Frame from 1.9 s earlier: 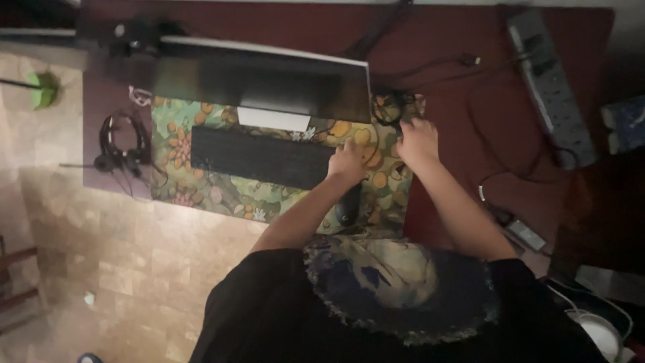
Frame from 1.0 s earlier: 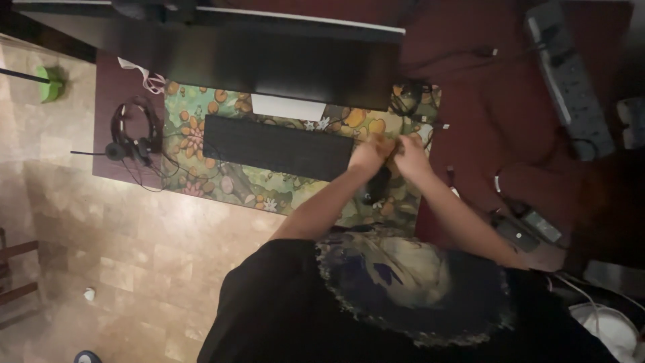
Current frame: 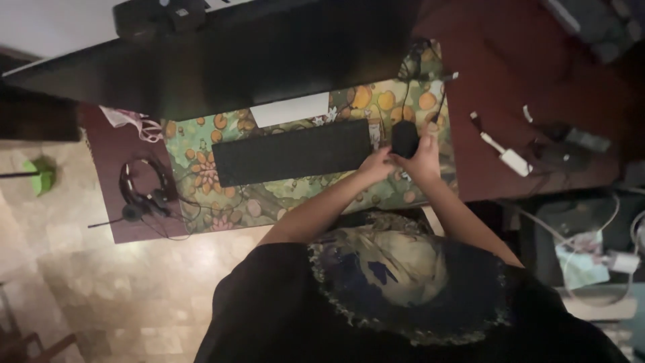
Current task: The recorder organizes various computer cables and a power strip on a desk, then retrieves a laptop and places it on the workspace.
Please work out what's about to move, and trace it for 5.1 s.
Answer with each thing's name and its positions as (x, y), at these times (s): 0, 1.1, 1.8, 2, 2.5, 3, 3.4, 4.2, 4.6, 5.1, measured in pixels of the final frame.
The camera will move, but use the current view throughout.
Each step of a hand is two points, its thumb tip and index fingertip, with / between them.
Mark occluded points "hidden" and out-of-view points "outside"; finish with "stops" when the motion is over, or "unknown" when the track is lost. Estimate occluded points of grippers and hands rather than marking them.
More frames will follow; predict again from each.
black wired mouse: (404, 139) (385, 150) (385, 150) (385, 150) (392, 140) stops
white USB adapter: (514, 161) (514, 161) (514, 161) (514, 161) (514, 161) (514, 161) (505, 160) (456, 153) (423, 156) (427, 153)
black laptop power brick: (589, 140) (589, 140) (589, 140) (589, 140) (589, 140) (589, 140) (589, 140) (589, 140) (589, 140) (566, 141)
left hand: (399, 163)/(398, 147) (223, 164)/(199, 162) (226, 160)/(214, 163) (224, 162)/(215, 165) (223, 160)/(210, 160) (228, 162)/(205, 160) (339, 156)/(331, 136) (453, 151)/(446, 152) (427, 142)/(418, 135) (447, 133)/(434, 115)
right hand: (390, 157)/(426, 120) (353, 155)/(362, 143) (362, 151)/(375, 145) (360, 153)/(372, 141) (384, 154)/(414, 127) (380, 158)/(408, 131) (475, 164)/(498, 149) (461, 161)/(463, 154) (541, 153)/(550, 140) (561, 147)/(577, 126)

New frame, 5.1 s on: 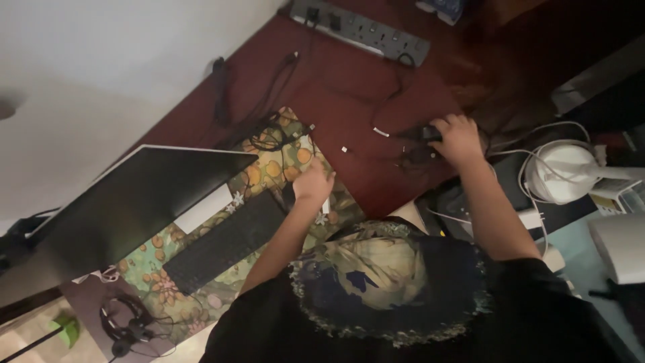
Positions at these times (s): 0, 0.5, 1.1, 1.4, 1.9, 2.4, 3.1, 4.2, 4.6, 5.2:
black laptop power brick: (439, 132) (469, 107) (472, 104) (471, 114) (448, 114) (437, 118) (432, 131) (438, 138) stops
black HP USB hub: (421, 154) (421, 154) (421, 154) (438, 156) (350, 120) (266, 135) (271, 152) (227, 200) (228, 218) (229, 216)
thin black audio cable: (408, 165) (408, 165) (408, 165) (408, 165) (408, 165) (408, 165) (408, 165) (312, 214) (312, 248) (316, 238)
left hand: (334, 174)/(316, 163) (344, 156)/(332, 142) (403, 172)/(408, 146) (423, 167)/(430, 147) (358, 142)/(348, 117) (286, 137)/(273, 133) (276, 159)/(273, 149) (237, 208)/(236, 193) (246, 230)/(239, 211) (254, 229)/(248, 208)
right hand: (432, 143)/(433, 121) (473, 94)/(470, 97) (462, 104)/(469, 103) (460, 115)/(470, 112) (436, 122)/(453, 112) (425, 132)/(445, 108) (419, 151)/(426, 118) (326, 200)/(322, 199) (306, 215)/(293, 212) (301, 211)/(288, 209)

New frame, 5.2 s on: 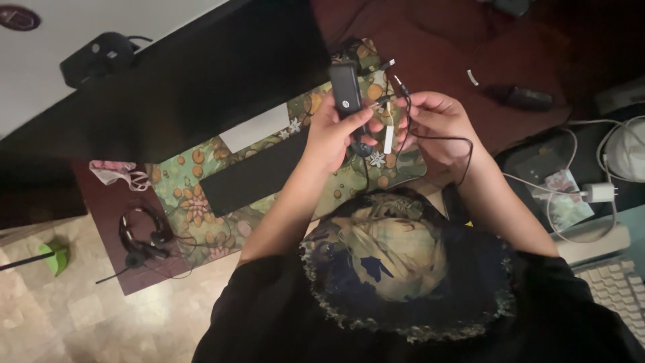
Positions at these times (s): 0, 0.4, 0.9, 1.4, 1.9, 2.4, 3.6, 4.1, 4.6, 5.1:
black HP USB hub: (346, 95) (381, 86) (451, 115) (553, 123) (569, 169) (559, 160) hidden hidden hidden hidden
thin black audio cable: (433, 133) (456, 144) (494, 208) (615, 227) (622, 236) (615, 228) hidden hidden hidden hidden
left hand: (367, 114)/(361, 96) (395, 104)/(390, 87) (455, 131)/(460, 116) (566, 131)/(560, 122) (582, 166)/(567, 160) (564, 162)/(554, 160) (410, 359)/(419, 361) (275, 354)/(285, 359) (244, 345)/(250, 348) outside
right hand: (416, 109)/(403, 104) (449, 118)/(443, 108) (512, 183)/(511, 173) (622, 233)/(622, 224) (624, 241)/(626, 236) (624, 270)/(630, 261) outside outside (162, 343)/outside outside

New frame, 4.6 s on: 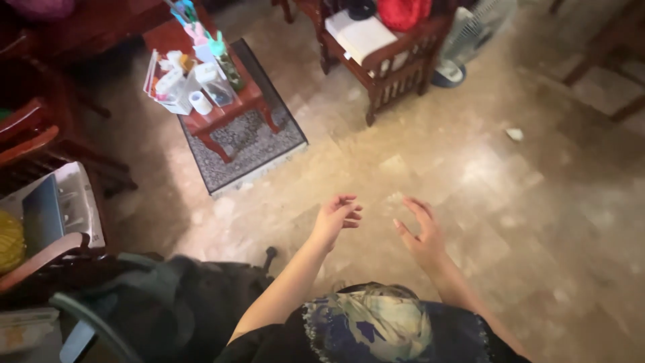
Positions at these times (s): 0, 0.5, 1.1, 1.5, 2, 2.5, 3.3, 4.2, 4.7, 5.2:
left hand: (352, 205)/(354, 198) (334, 170)/(335, 165) (271, 170)/(268, 168) (233, 184)/(231, 183) (194, 200)/(193, 203) (135, 225)/(137, 228) (164, 280)/(167, 292) (99, 195)/(94, 200) (139, 216)/(135, 221) (192, 253)/(190, 260)
right hand: (398, 222)/(405, 201) (378, 165)/(376, 144) (307, 135)/(296, 121) (249, 137)/(235, 128) (189, 138)/(173, 134) (122, 178)/(104, 180) (108, 251)/(83, 271) (89, 143)/(65, 137) (122, 157)/(104, 154) (164, 179)/(150, 178)

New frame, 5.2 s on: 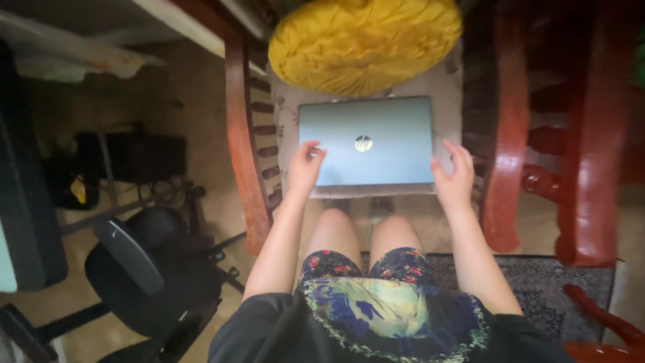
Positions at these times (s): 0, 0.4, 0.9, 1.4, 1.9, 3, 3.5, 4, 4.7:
blue HP laptop: (365, 142) (371, 145) (373, 149) (375, 147) (374, 169) (556, 170) (618, 139) (620, 127) (473, 90)
left hand: (325, 153)/(322, 144) (295, 143)/(298, 148) (294, 139)/(314, 141) (292, 141)/(313, 141) (279, 162)/(307, 150) (389, 191)/(400, 172) (450, 164)/(459, 148) (455, 159)/(462, 143) (345, 132)/(359, 118)
right hand: (433, 160)/(447, 141) (440, 138)/(440, 138) (447, 153)/(431, 147) (452, 157)/(432, 146) (480, 143)/(448, 126) (541, 103)/(510, 107) (588, 86)/(556, 90) (586, 81)/(558, 87) (506, 41)/(476, 49)

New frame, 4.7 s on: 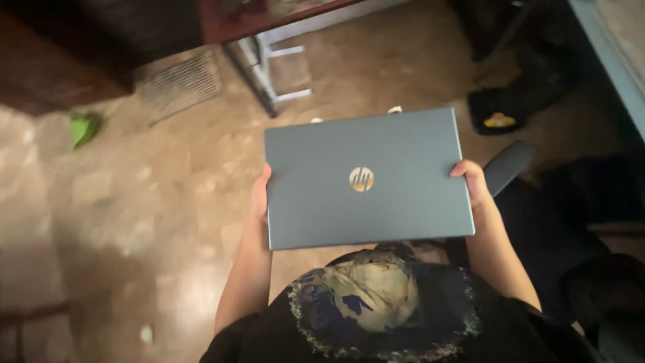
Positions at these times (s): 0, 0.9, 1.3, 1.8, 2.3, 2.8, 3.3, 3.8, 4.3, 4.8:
blue HP laptop: (365, 178) (354, 146) (355, 136) (330, 144) (326, 152) (327, 144) (323, 117) (321, 96) stops
left hand: (268, 167)/(292, 164) (274, 143)/(288, 146) (282, 140)/(294, 141) (265, 157)/(279, 155) (261, 162)/(276, 158) (265, 149)/(278, 149) (266, 123)/(275, 126) (268, 95)/(275, 102) (271, 91)/(271, 92) (271, 90)/(264, 92)
right hand: (456, 172)/(430, 165) (430, 129)/(408, 127) (423, 122)/(404, 122) (388, 123)/(371, 130) (381, 131)/(366, 137) (383, 126)/(368, 133) (377, 99)/(364, 105) (375, 84)/(361, 88) (372, 83)/(365, 93) (371, 82)/(365, 96)

